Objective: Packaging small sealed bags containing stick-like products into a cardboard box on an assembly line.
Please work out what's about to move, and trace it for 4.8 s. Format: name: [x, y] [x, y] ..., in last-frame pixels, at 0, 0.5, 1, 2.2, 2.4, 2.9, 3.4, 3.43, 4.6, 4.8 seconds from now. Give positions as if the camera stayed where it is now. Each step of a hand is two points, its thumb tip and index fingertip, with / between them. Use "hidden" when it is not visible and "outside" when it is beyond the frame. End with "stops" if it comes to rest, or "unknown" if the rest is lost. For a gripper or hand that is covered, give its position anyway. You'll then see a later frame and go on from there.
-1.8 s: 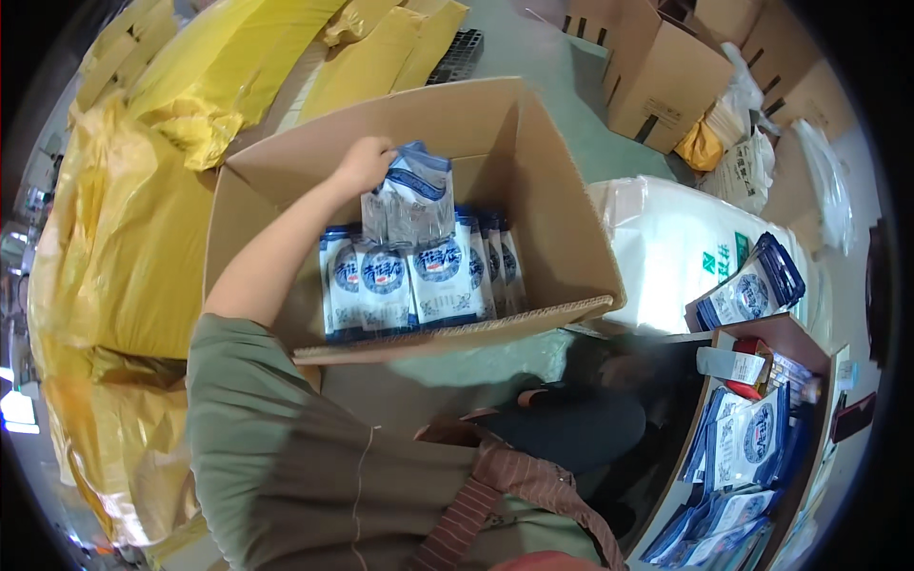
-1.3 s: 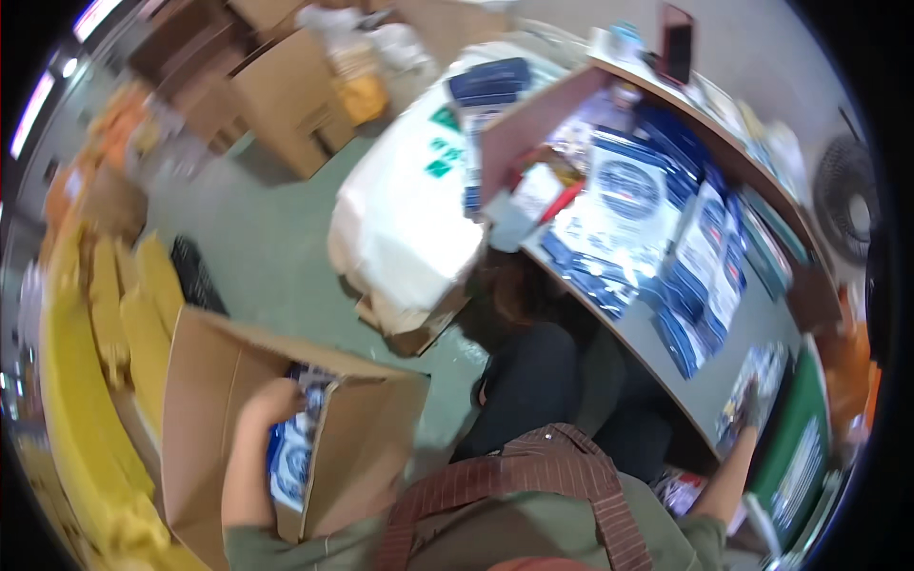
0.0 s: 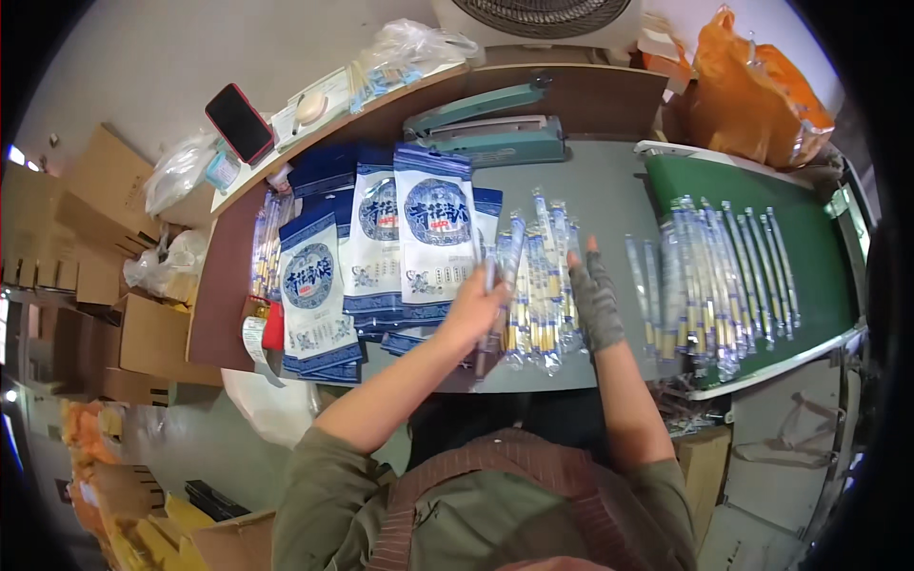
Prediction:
bundle of wrapped chopsticks: [540, 290] [551, 280] [519, 232] [535, 411] [559, 423] [513, 449] [488, 428] [489, 427] [539, 424] [536, 429]
blue-white printed bag: [314, 290] [314, 290] [314, 290] [314, 290] [314, 290] [314, 290] [319, 305] [319, 306] [471, 294] [536, 291]
left hand: [504, 291]/[495, 267] [553, 268]/[547, 255] [549, 324]/[517, 233] [536, 454]/[558, 427] [562, 460]/[579, 432] [480, 426]/[481, 401] [326, 381]/[324, 369] [325, 382]/[322, 371] [513, 348]/[515, 342] [534, 391]/[540, 384]
right hand: [569, 255]/[590, 242] [544, 243]/[563, 231] [497, 286]/[524, 230] [803, 407]/[811, 406] [666, 384]/[684, 343] [507, 373]/[512, 398] [479, 350]/[488, 374] [480, 351]/[490, 375] [524, 361]/[523, 358] [532, 392]/[540, 381]

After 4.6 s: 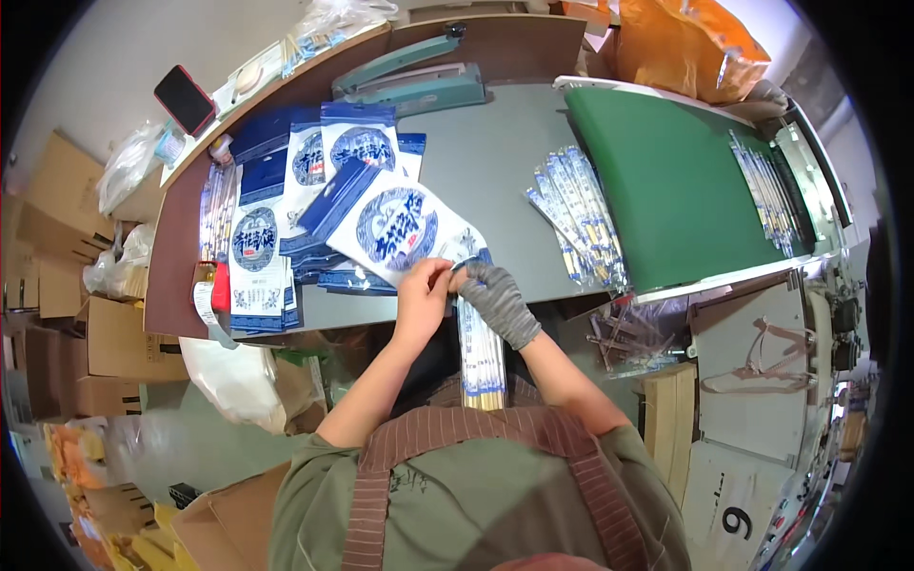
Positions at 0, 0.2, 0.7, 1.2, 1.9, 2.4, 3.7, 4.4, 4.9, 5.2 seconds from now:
bundle of wrapped chopsticks: [481, 347] [479, 353] [434, 228] hidden hidden hidden hidden hidden hidden hidden
blue-white printed bag: [400, 228] [458, 215] [445, 191] [410, 86] [420, 186] stops
bundle of wrapped chopsticks: [578, 217] [578, 217] [578, 217] [578, 217] [571, 201] [551, 123] [450, 330] [463, 343] [450, 365] [433, 364]
wrapped chopstick pair: hidden hidden hidden hidden hidden hidden [227, 196] [383, 311] hidden hidden
left hand: [445, 273]/[446, 268] [465, 305]/[469, 296] [404, 137]/[412, 125] [390, 34]/[401, 27] [576, 184]/[550, 180] [562, 184]/[494, 95] [234, 213]/[234, 211] [391, 360]/[395, 318] [280, 328]/[269, 309] [255, 331]/[253, 314]
right hand: [455, 283]/[456, 282] [470, 315]/[477, 304] [482, 182]/[488, 150] [448, 62]/[432, 54] [577, 181]/[592, 182] [527, 145]/[553, 94] [440, 260]/[448, 269] [460, 278]/[459, 278] [442, 293]/[443, 298] [424, 292]/[428, 296]

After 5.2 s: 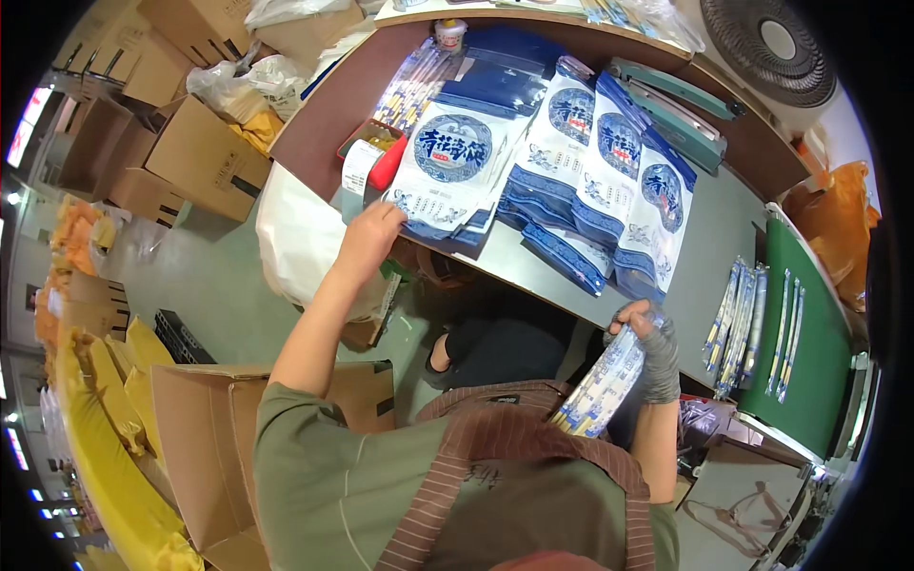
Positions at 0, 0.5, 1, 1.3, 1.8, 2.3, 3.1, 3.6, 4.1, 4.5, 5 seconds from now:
bundle of wrapped chopsticks: [604, 381] [612, 382] [664, 422] [676, 437] [662, 403] [621, 409] [640, 420] hidden hidden hidden hidden
blue-white printed bag: [446, 164] [450, 112] [676, 261] [695, 278] [699, 283] [670, 274] [674, 343] [702, 150] [627, 165] [635, 174] [635, 174]
bundle of wrapped chopsticks: [735, 325] [735, 325] [735, 325] [735, 325] [735, 325] [735, 325] [735, 325] [735, 325] [738, 306] [714, 317] [779, 248]
left hand: [393, 228]/[403, 210] [442, 146]/[445, 121] [651, 325]/[666, 318] [652, 334]/[663, 332] [640, 332]/[664, 319] [636, 374]/[649, 369] [622, 375]/[653, 365] [746, 70]/[758, 82] [606, 252]/[627, 242] [741, 280]/[716, 266] [764, 290]/[768, 217]
right hand: [635, 315]/[626, 317] [647, 323]/[634, 324] [700, 378]/[686, 375] [705, 391]/[693, 385] [663, 337]/[656, 329] [627, 386]/[631, 367] [670, 414]/[690, 383] [809, 149]/[797, 133] [725, 311]/[756, 306] [732, 308]/[741, 309] [764, 253]/[773, 235]

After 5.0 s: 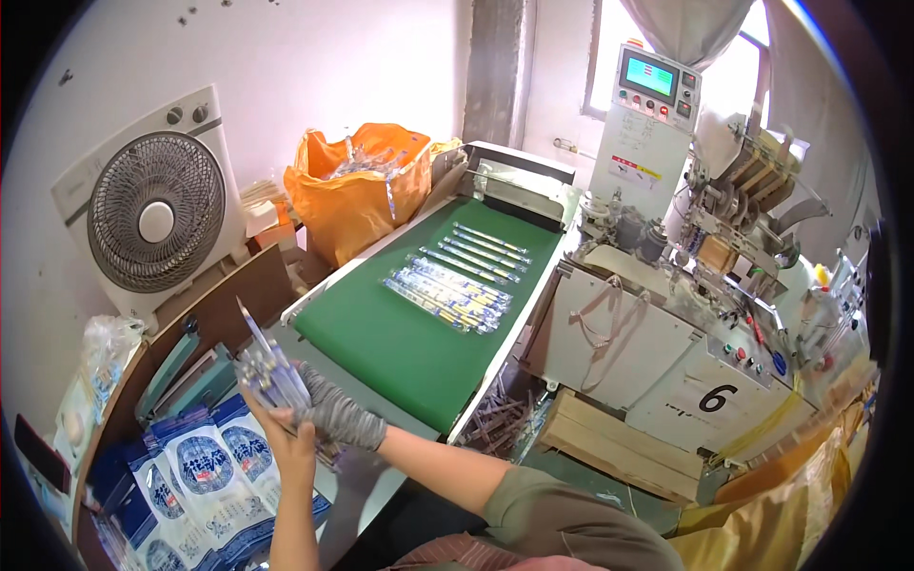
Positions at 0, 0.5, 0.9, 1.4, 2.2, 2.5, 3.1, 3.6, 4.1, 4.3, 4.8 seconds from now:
bundle of wrapped chopsticks: [278, 388] [397, 531] [377, 567] outside [438, 526] [432, 534] [414, 538] [405, 556] hidden hidden hidden
blue-white printed bag: [154, 550] [154, 550] outside outside [304, 458] [307, 469] [278, 492] [317, 541] [259, 440] [215, 392] [210, 486]
left hand: [312, 421]/[257, 380] [416, 534]/[428, 513] outside outside [297, 468]/[298, 464] [367, 491]/[356, 471] [348, 507]/[341, 496] [414, 565]/[413, 554] [177, 444]/[186, 431] [105, 398]/[113, 382] [255, 546]/[251, 531]
right hand: [275, 416]/[283, 365] [347, 505]/[325, 476] [317, 543]/[322, 540] [321, 548]/[325, 542] [405, 487]/[400, 487] [392, 503]/[387, 500] [360, 506]/[361, 501] [455, 563]/[441, 536] [223, 390]/[213, 392] [152, 334]/[159, 340] [292, 511]/[273, 503]

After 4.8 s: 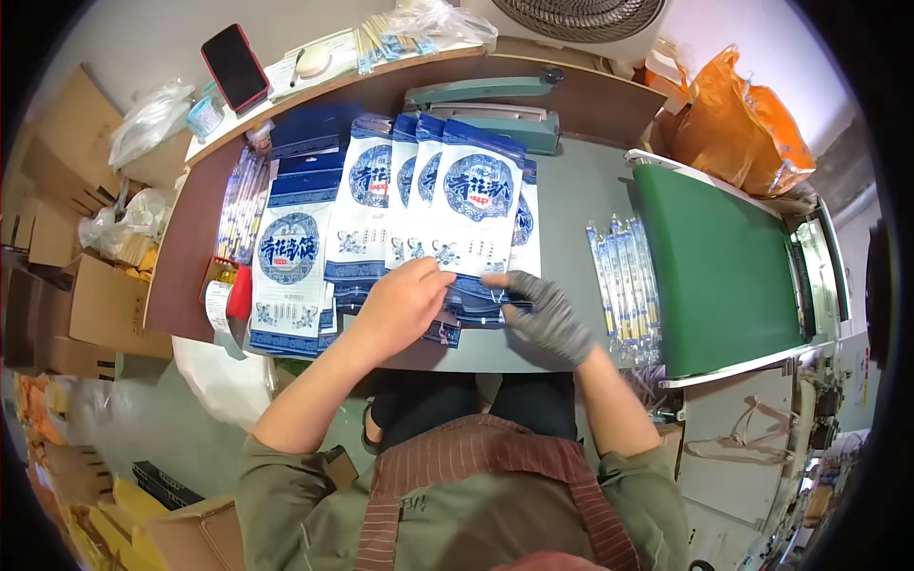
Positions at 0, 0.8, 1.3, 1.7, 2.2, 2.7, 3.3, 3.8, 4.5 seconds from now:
stack of filled blue-white bags: hidden [492, 234] [520, 344] [409, 382] outside [288, 495] [291, 503] [277, 514] hidden
left hand: [436, 293]/[450, 279] [482, 187]/[422, 150] [493, 313]/[492, 312] [389, 437]/[332, 353] outside [295, 505]/[282, 522] [274, 479]/[252, 477] [307, 490]/[286, 479] [206, 515]/[202, 505]
right hand: [508, 300]/[498, 276] [517, 218]/[539, 211] [553, 340]/[534, 326] [465, 394]/[444, 364] outside/[206, 562] [183, 536]/[162, 521] [539, 384]/[534, 375] [451, 410]/[449, 402] [447, 412]/[444, 403]

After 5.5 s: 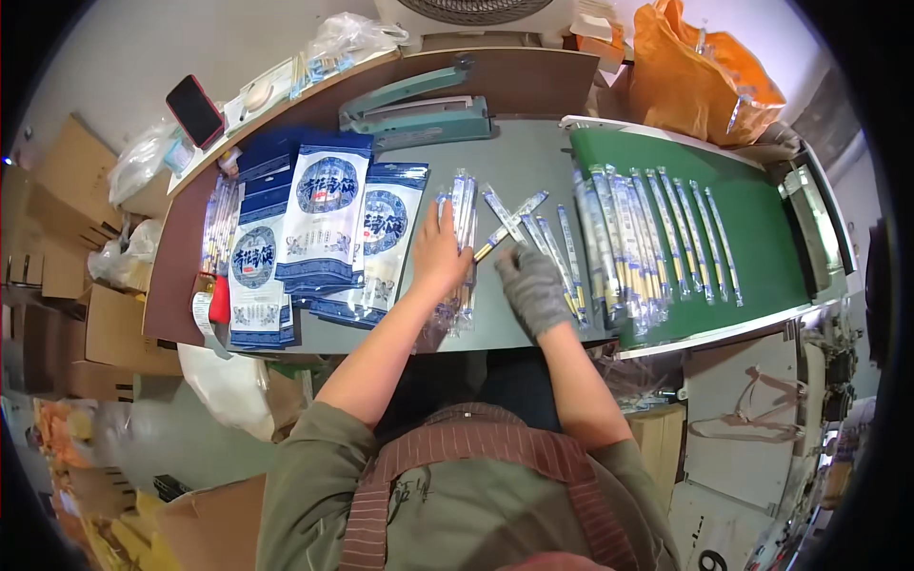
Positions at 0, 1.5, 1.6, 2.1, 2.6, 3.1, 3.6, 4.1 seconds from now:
bundle of wrapped chopsticks: [457, 250] [521, 253] [506, 289] [433, 377] [450, 384] [490, 397] [452, 389] [452, 393]
blue-white printed bag: [257, 271] [257, 271] [257, 271] [252, 278] [254, 277] [394, 257] [368, 270] [423, 299]
left hand: [469, 249]/[440, 203] [461, 315]/[439, 243] [460, 362]/[458, 296] [259, 356]/[258, 336] [252, 321]/[241, 321] [451, 309]/[453, 305] [425, 318]/[430, 305] [440, 392]/[453, 379]
right hand: [489, 266]/[497, 262] [421, 293]/[466, 218] [405, 315]/[450, 225] [377, 336]/[376, 335] [404, 337]/[403, 334] [480, 346]/[477, 337] [431, 334]/[437, 319] [467, 380]/[492, 354]

